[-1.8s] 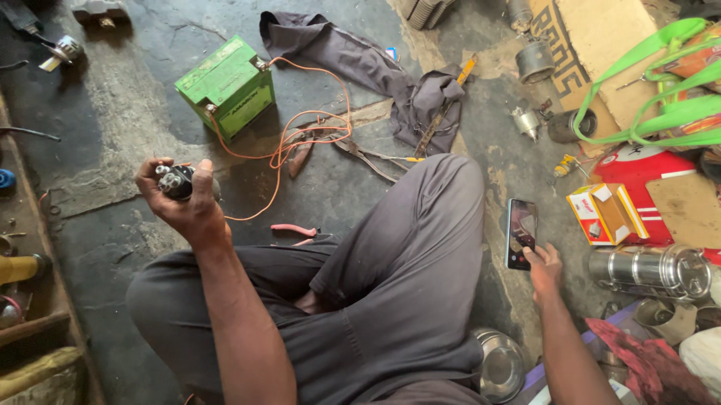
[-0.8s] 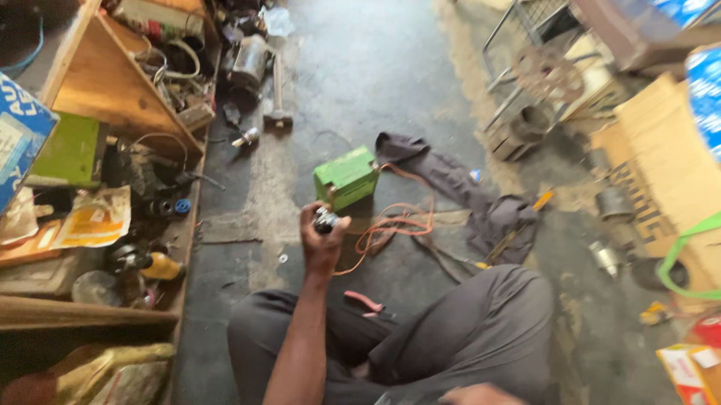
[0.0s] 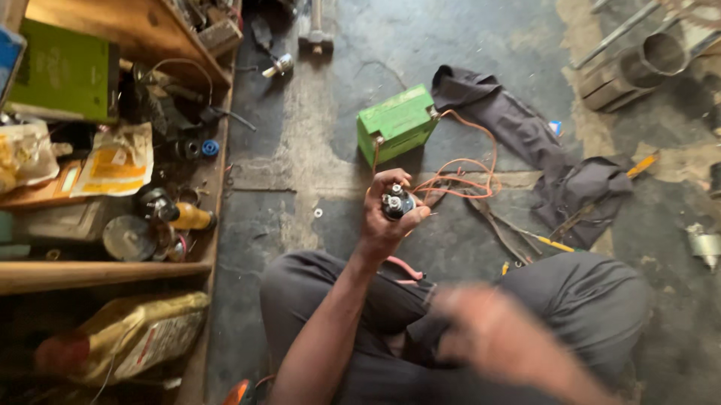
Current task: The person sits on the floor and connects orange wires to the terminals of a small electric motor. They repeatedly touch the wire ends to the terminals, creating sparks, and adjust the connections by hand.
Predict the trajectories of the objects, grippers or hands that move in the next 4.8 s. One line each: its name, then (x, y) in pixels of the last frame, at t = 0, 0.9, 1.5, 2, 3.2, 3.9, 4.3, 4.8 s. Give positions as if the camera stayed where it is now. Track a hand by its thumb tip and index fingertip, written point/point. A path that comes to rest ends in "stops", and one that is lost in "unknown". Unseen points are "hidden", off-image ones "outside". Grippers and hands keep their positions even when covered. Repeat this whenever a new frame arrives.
small black motor with metal terminals: (397, 204) (385, 198) (399, 207) (404, 207) (433, 233) (426, 239) (418, 231) (429, 236)
orange wire: (434, 189) (434, 189) (434, 189) (442, 204) (410, 193) (409, 195) (392, 192) (437, 193)
left hand: (426, 214)/(407, 185) (413, 200)/(390, 180) (431, 206)/(399, 184) (436, 206)/(404, 186) (463, 244)/(444, 214) (456, 254)/(444, 212) (444, 244)/(432, 205) (454, 252)/(445, 207)
right hand: (447, 326)/(443, 290) (431, 236)/(441, 220) (448, 209)/(446, 210) (480, 196)/(476, 189) (446, 222)/(438, 202) (446, 226)/(441, 223) (441, 230)/(435, 217) (455, 218)/(452, 217)

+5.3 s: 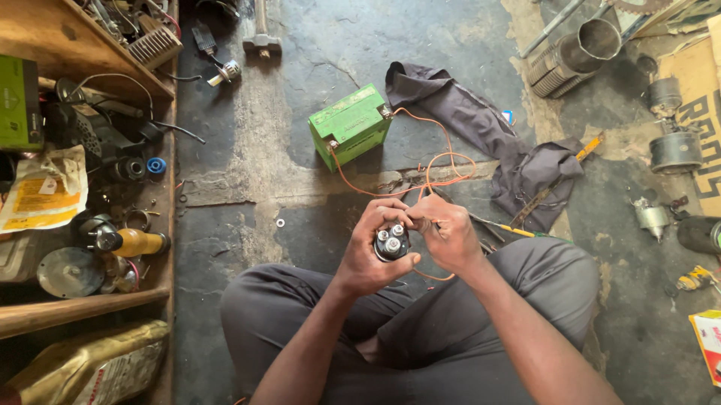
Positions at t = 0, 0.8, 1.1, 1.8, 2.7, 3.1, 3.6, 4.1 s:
small black motor with metal terminals: (391, 242) (389, 246) (389, 247) (391, 244) (365, 217) (409, 254) (399, 253) (390, 255)
orange wire: (389, 195) (369, 199) (369, 200) (367, 199) (401, 208) (362, 204) (360, 207) (386, 204)
orange wire: (454, 166) (442, 169) (440, 170) (440, 169) (441, 177) (448, 177) (438, 179) (444, 174)
left hand: (415, 260)/(407, 225) (414, 265)/(409, 228) (415, 265)/(407, 227) (417, 261)/(402, 222) (388, 218)/(362, 196) (433, 267)/(417, 230) (426, 270)/(418, 225) (413, 265)/(398, 229)
right hand: (414, 218)/(409, 214) (416, 219)/(408, 218) (414, 220)/(406, 219) (410, 222)/(406, 217) (405, 228)/(407, 219) (413, 222)/(406, 214) (409, 236)/(403, 232) (412, 236)/(402, 230)

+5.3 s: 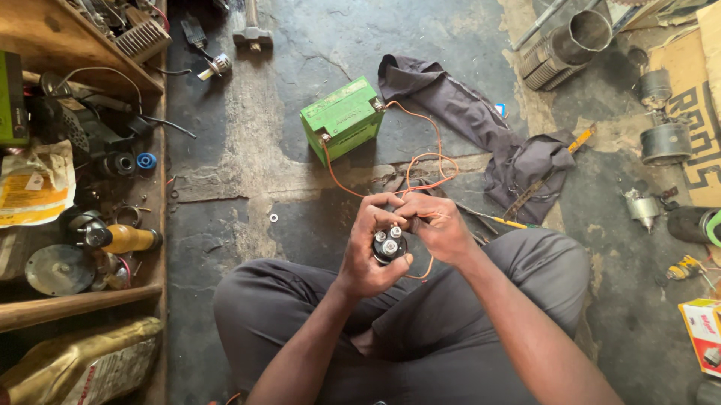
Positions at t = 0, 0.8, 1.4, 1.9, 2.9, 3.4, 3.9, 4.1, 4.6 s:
small black motor with metal terminals: (389, 244) (390, 242) (389, 240) (375, 225) (357, 213) (321, 211) (421, 262) (443, 271) (347, 219)
orange wire: (360, 195) (361, 194) (355, 193) (391, 187) (407, 183) (406, 181) (397, 190) (411, 190) (474, 184)
orange wire: (439, 166) (440, 165) (436, 164) (434, 157) (448, 161) (440, 175) (462, 160) (476, 161) (450, 168)
left hand: (407, 256)/(400, 223) (410, 256)/(401, 223) (409, 254)/(400, 223) (392, 231)/(380, 207) (370, 229)/(369, 203) (340, 224)/(324, 191) (426, 280)/(436, 230) (443, 286)/(446, 239) (360, 227)/(342, 195)
right hand: (407, 227)/(397, 219) (404, 226)/(398, 217) (402, 223)/(397, 214) (425, 184)/(429, 172) (410, 210)/(404, 196) (472, 176)/(472, 166) (453, 193)/(452, 182) (489, 183)/(488, 172) (647, 154)/(658, 140)

